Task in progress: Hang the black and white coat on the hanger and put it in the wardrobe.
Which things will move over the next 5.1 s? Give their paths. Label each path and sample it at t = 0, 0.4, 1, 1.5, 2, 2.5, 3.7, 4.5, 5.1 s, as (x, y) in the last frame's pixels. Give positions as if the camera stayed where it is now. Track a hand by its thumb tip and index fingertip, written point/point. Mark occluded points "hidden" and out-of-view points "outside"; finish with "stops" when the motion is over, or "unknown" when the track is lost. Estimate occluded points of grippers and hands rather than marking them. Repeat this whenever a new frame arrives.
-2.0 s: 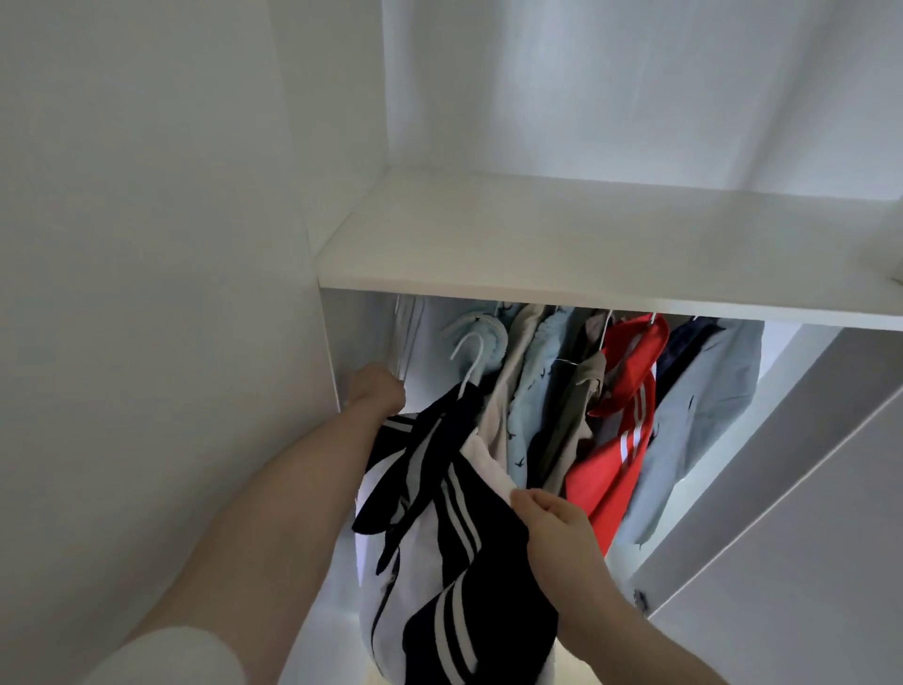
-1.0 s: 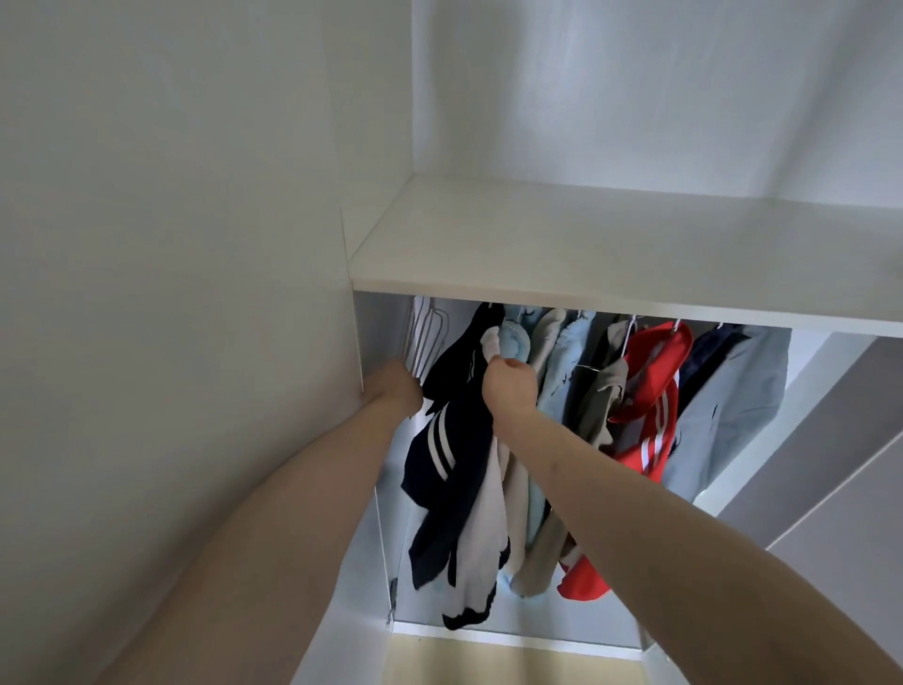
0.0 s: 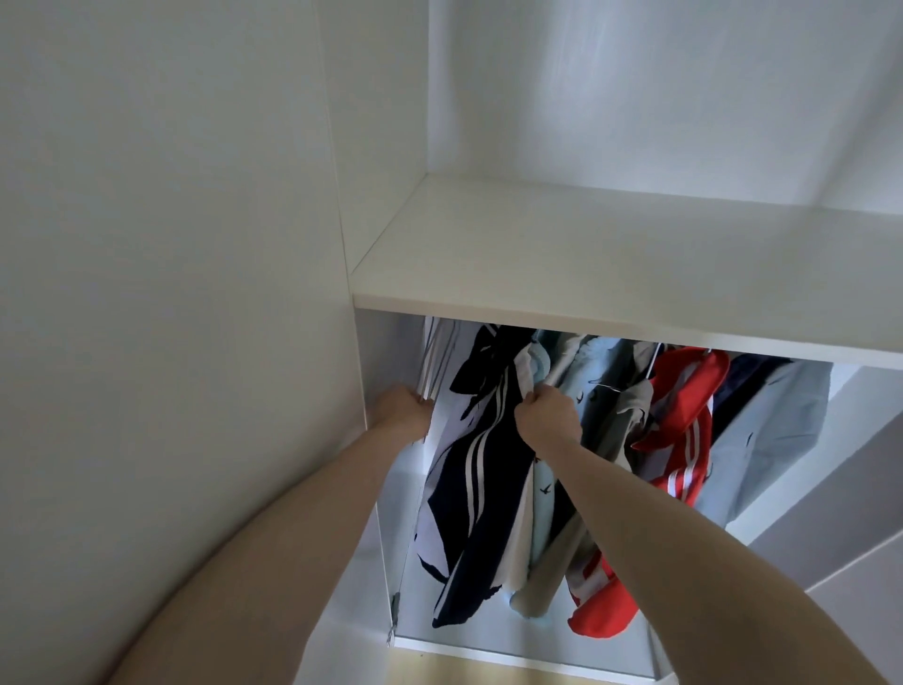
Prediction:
black and white coat: (477, 473) (515, 480) (491, 484) stops
white wire hanger: hidden hidden (451, 378) (465, 387) (467, 381) (477, 370) (497, 393) (508, 482) (527, 510)
bunch of wire hangers: (436, 360) (439, 364) (440, 369) (441, 371) (447, 366) (453, 356) (445, 368) (433, 392) (443, 370)
left hand: (425, 399)/(423, 421) (438, 397)/(433, 417) (438, 406)/(444, 413) (420, 404)/(426, 413) (423, 392)/(433, 403) (434, 383)/(438, 381) (409, 409)/(422, 424) (419, 444)/(428, 465) (428, 396)/(433, 411)
right hand: (535, 397)/(529, 406) (569, 405)/(576, 410) (452, 388)/(448, 400) (457, 398)/(455, 401) (458, 389)/(455, 394) (473, 395)/(467, 394) (508, 416)/(504, 418) (551, 525)/(549, 541) (577, 546)/(563, 555)

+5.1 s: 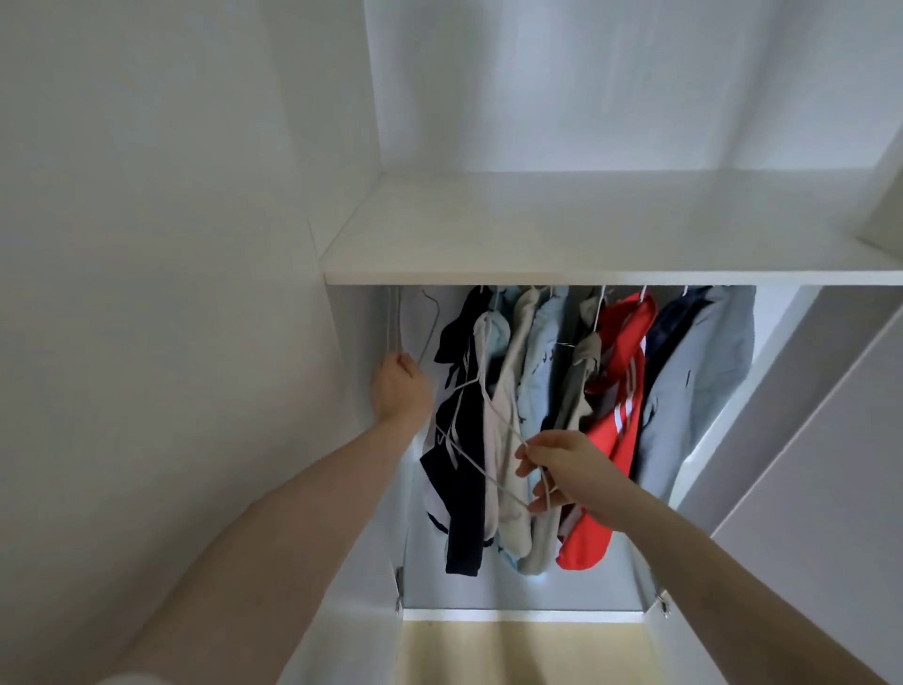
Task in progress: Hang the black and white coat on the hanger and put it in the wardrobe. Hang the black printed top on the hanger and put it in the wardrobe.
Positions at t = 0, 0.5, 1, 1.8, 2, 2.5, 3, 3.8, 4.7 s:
white wire hanger: (487, 431) (508, 432) (532, 499) outside hidden hidden hidden hidden hidden
left hand: (400, 358)/(407, 372) (403, 375)/(400, 383) (425, 427)/(415, 406) outside outside unknown
right hand: (528, 452)/(518, 462) (561, 458)/(547, 467) (616, 551)/(594, 557) unknown

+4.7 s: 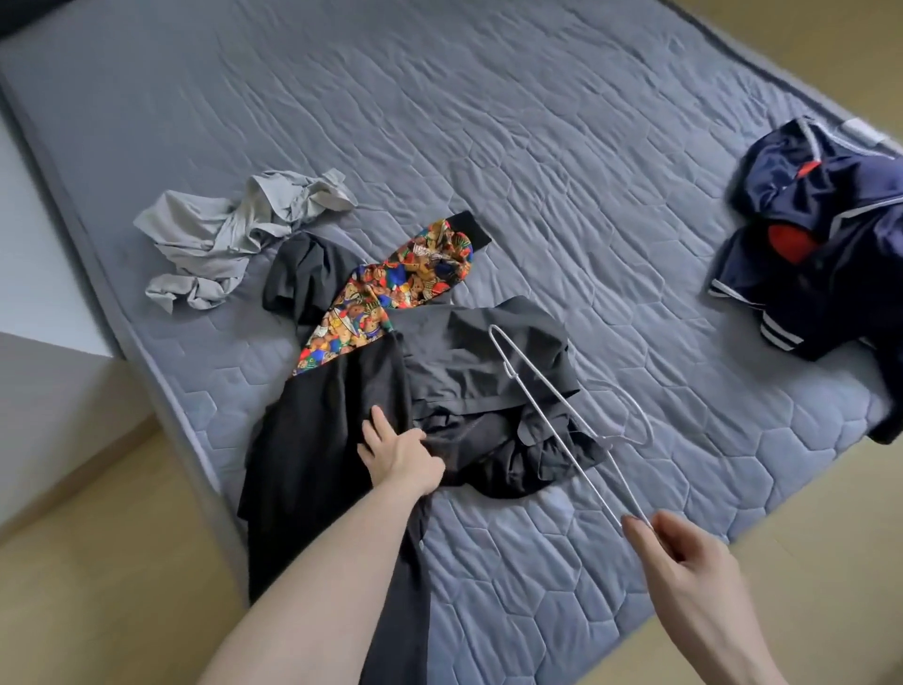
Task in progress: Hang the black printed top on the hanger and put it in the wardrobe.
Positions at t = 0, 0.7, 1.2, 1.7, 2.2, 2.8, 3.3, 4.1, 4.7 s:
white wire hanger: (567, 421) (483, 490) hidden hidden hidden hidden hidden hidden hidden
black top with colorful print: (339, 431) (260, 598) hidden hidden hidden hidden hidden hidden hidden
left hand: (435, 460)/(432, 436) (108, 597)/(134, 591) unknown
right hand: (626, 522)/(681, 564) (585, 648)/outside unknown

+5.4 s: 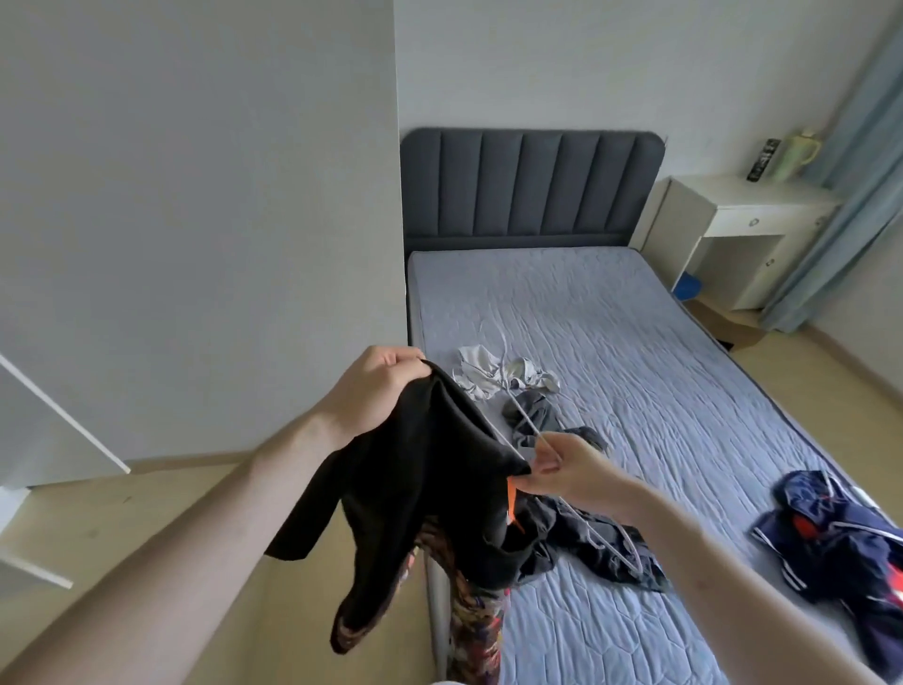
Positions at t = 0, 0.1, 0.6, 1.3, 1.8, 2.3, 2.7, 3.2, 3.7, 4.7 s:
white wire hanger: (525, 431) (519, 429) (473, 329) (565, 340) (535, 329) (539, 378) (489, 374) (481, 389) (485, 378) (502, 380)
black top with colorful print: (430, 487) (417, 485) (454, 514) (493, 517) (471, 495) (430, 525) (374, 507) (354, 482) (380, 463) (372, 422)
left hand: (428, 369)/(409, 392) (410, 362)/(379, 385) (428, 445)/(418, 422) (433, 463)/(441, 464) (427, 413)/(425, 426) (422, 407)/(424, 430) (337, 391)/(341, 411) (333, 353)/(337, 376) (350, 291)/(346, 316) (421, 313)/(426, 310)
right hand: (514, 485)/(556, 459) (505, 474)/(542, 461) (475, 388)/(496, 392) (553, 392)/(580, 401) (552, 382)/(576, 391) (558, 381)/(571, 415) (571, 388)/(551, 407) (548, 383)/(535, 404) (540, 373)/(540, 409) (547, 372)/(544, 412)

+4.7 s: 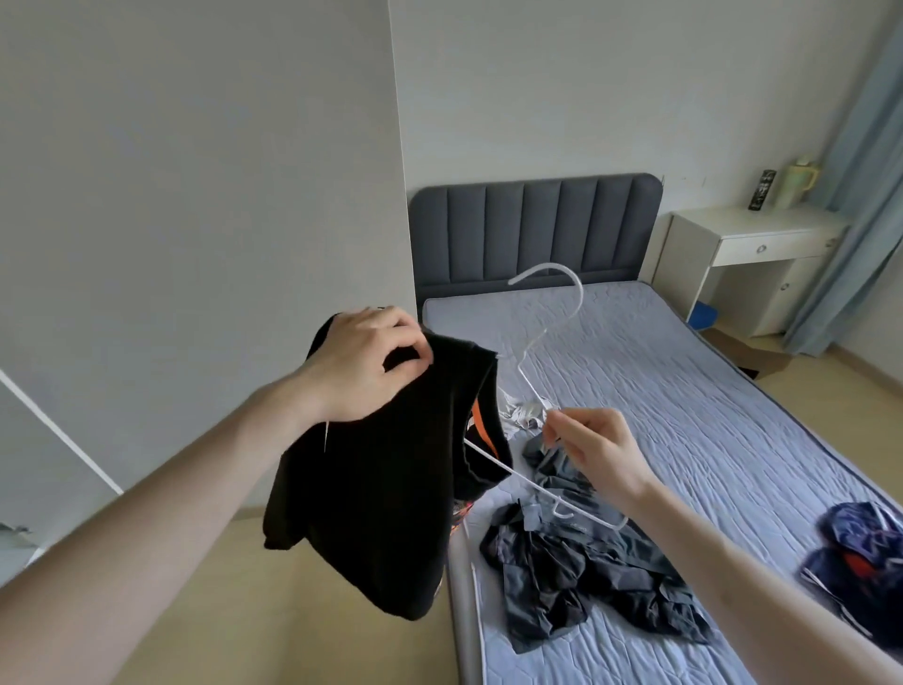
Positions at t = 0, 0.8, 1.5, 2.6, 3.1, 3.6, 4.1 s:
white wire hanger: (508, 421) (502, 343) (431, 348) (397, 363) (331, 352) (65, 464) outside
black top with colorful print: (388, 466) (405, 469) (379, 454) (407, 475) (382, 457) (212, 593) outside
left hand: (428, 363)/(433, 360) (413, 290)/(401, 311) (336, 312)/(303, 333) (315, 374)/(289, 407) (245, 393)/(202, 441) outside outside
right hand: (549, 411)/(549, 450) (499, 469)/(506, 416) (569, 415)/(567, 412) (510, 354)/(496, 333) (473, 361)/(460, 342) (288, 425)/(315, 442) outside

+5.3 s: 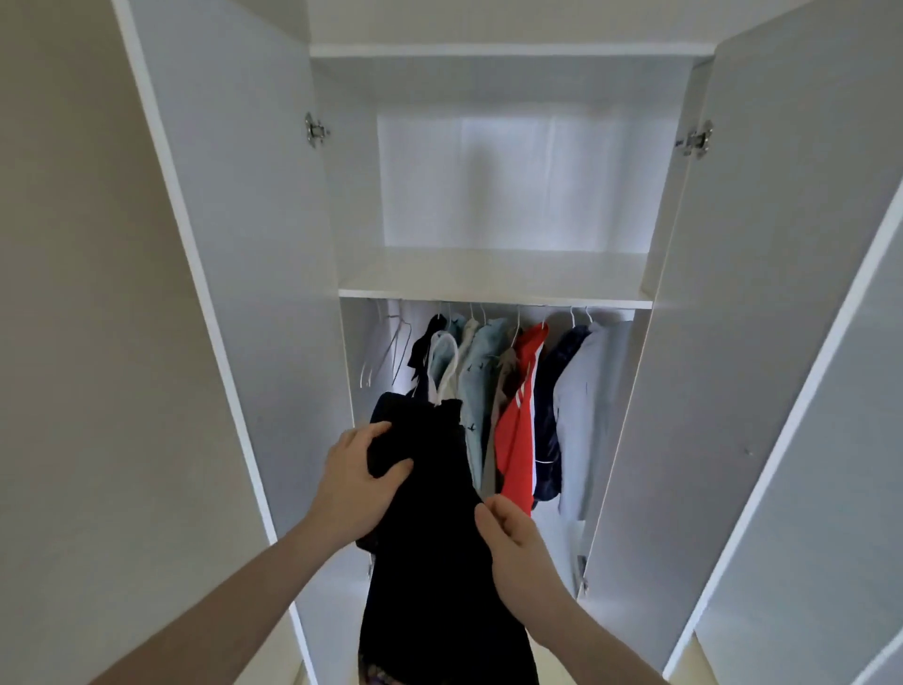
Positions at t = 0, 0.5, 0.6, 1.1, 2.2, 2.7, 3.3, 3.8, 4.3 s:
black and white coat: (427, 360) (427, 360) (427, 360) (427, 360) (427, 360) (419, 400) (438, 402) stops
white wire hanger: hidden (419, 334) (420, 327) (397, 336) (391, 326) (387, 329) (401, 321) hidden hidden
black top with colorful print: (437, 544) (405, 447) (397, 438) (359, 434) (363, 429) (381, 410) (391, 408) (413, 405) (416, 408)
left hand: (410, 460)/(396, 427) (381, 424)/(385, 422) (377, 412)/(381, 410) (374, 378)/(378, 396) (373, 371)/(379, 372) (372, 376)/(375, 374) (388, 364)/(390, 363) (409, 342)/(412, 342) (423, 347)/(424, 351)
right hand: (478, 509)/(480, 538) (426, 414)/(428, 428) (419, 401)/(420, 414) (386, 402)/(389, 408) (426, 370)/(435, 370) (415, 355)/(427, 371) (439, 362)/(441, 367) (449, 360)/(453, 366) (450, 361)/(456, 367)

